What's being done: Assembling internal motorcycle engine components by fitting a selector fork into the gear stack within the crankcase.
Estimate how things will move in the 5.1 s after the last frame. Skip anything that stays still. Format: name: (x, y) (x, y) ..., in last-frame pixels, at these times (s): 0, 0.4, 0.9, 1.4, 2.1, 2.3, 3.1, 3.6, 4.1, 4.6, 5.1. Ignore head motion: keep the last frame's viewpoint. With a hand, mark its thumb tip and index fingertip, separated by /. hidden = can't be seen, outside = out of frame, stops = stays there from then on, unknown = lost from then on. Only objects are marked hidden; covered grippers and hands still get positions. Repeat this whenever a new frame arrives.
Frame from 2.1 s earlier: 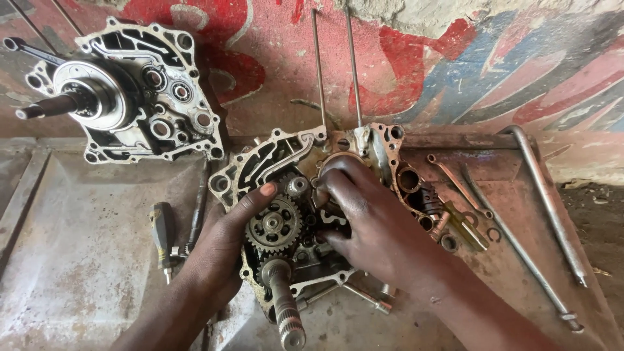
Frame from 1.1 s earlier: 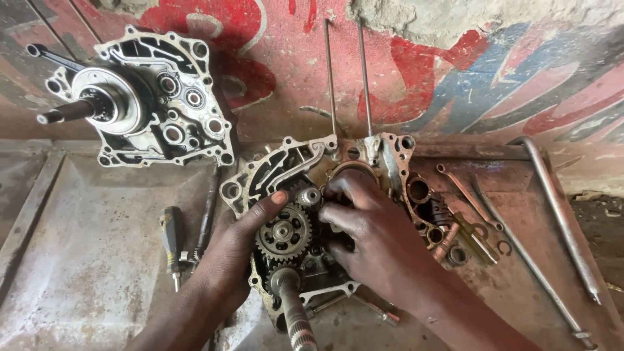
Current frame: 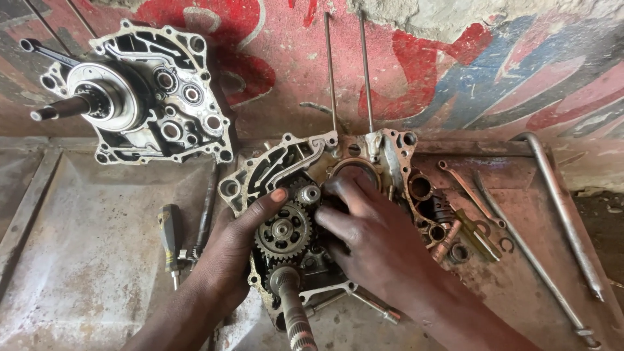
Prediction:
steel selector fork: hidden hidden hidden (333, 243) (331, 243) (344, 230) (337, 207) (341, 206) (333, 223) stops
right hand: (332, 248)/(321, 219) (330, 252)/(328, 234) (335, 250)/(337, 251) (335, 259)/(319, 233) (348, 253)/(331, 245) (367, 224)/(361, 225) (343, 220)/(327, 193) (363, 225)/(332, 195) (333, 240)/(319, 219) (330, 247)/(336, 222) (318, 260)/(320, 236)

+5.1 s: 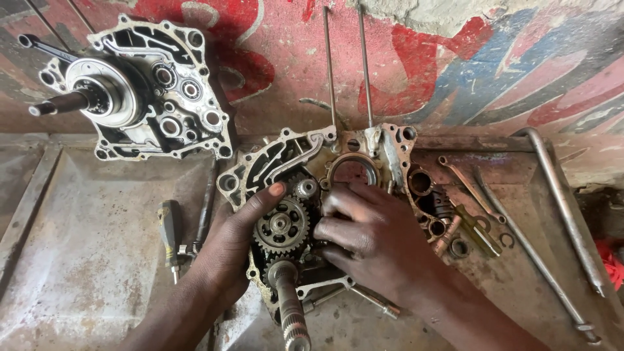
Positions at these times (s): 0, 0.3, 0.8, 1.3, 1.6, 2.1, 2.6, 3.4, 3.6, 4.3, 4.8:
right hand: (320, 255)/(322, 231) (319, 246)/(322, 214) (322, 250)/(321, 216) (339, 232)/(347, 235) (344, 232)/(340, 232) (334, 239)/(330, 231) (332, 239)/(336, 233) (342, 239)/(340, 240) (342, 241)/(340, 240) (334, 253)/(332, 245) (331, 241)/(330, 236)

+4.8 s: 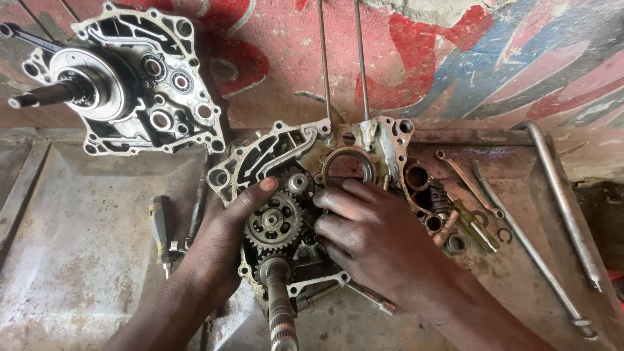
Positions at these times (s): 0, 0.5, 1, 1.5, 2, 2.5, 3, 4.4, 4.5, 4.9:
right hand: (325, 236)/(324, 231) (323, 240)/(314, 221) (321, 233)/(315, 217) (329, 235)/(312, 212) (321, 233)/(313, 218) (325, 231)/(330, 239) (331, 241)/(327, 249) (325, 239)/(318, 221) (323, 237)/(319, 224) (313, 243)/(315, 212)

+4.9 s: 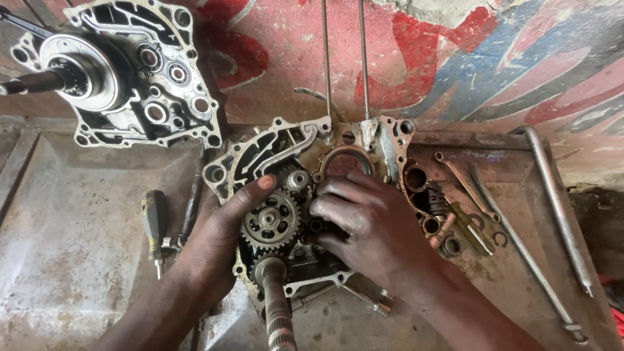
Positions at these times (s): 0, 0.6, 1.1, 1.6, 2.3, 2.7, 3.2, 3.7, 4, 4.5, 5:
left hand: (273, 178)/(281, 159) (273, 177)/(277, 158) (274, 179)/(278, 158) (272, 178)/(276, 157) (272, 179)/(269, 157) (271, 184)/(266, 157) (267, 183)/(265, 163) (269, 181)/(264, 161) (274, 181)/(270, 164) (269, 182)/(271, 168) (254, 192)/(252, 170)
right hand: (310, 243)/(313, 211) (325, 235)/(315, 214) (318, 233)/(311, 199) (335, 235)/(312, 200) (439, 196)/(433, 180) (436, 187)/(438, 180) (442, 189)/(432, 161) (455, 208)/(446, 193) (454, 216)/(445, 176) (441, 213)/(438, 159) (447, 193)/(426, 170)

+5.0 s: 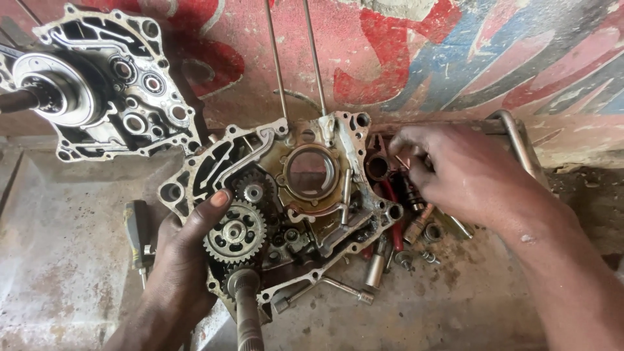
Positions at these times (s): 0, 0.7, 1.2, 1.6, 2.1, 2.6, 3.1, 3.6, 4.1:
crankcase half with gear stack and shafts: (283, 206) (238, 169) (266, 178) (277, 192) (276, 191) (274, 190) (279, 187) (289, 184) (280, 185)
steel selector fork: hidden hidden (310, 227) (291, 220) (284, 212) (288, 211) (271, 212) (312, 186) (261, 205)
left hand: (224, 193)/(227, 172) (166, 164)/(188, 153) (203, 178)/(219, 155) (220, 185)/(229, 157) (230, 192)/(238, 164) (224, 198)/(232, 167) (200, 197)/(244, 179) (211, 256)/(221, 241) (200, 195)/(227, 177)
right hand: (419, 182)/(400, 160) (331, 246)/(325, 248) (330, 218)/(318, 208) (294, 226)/(292, 212) (289, 206)/(279, 186) (299, 192)/(294, 183) (274, 199)/(280, 187) (273, 198)/(280, 199) (249, 203)/(272, 212)

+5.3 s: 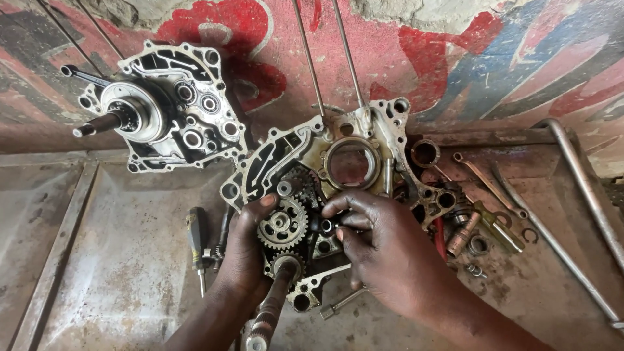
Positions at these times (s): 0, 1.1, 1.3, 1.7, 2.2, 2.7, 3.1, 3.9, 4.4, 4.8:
steel selector fork: (323, 225) (330, 232) (330, 231) (330, 232) (327, 231) (325, 227) (326, 231) (326, 229) (326, 234) (325, 241)
right hand: (338, 234)/(323, 221) (329, 247)/(325, 218) (329, 242)/(330, 223) (326, 246)/(329, 223) (330, 244)/(330, 228) (323, 238)/(322, 221) (333, 243)/(333, 237) (327, 241)/(325, 221) (319, 246)/(328, 232) (321, 255)/(324, 238)

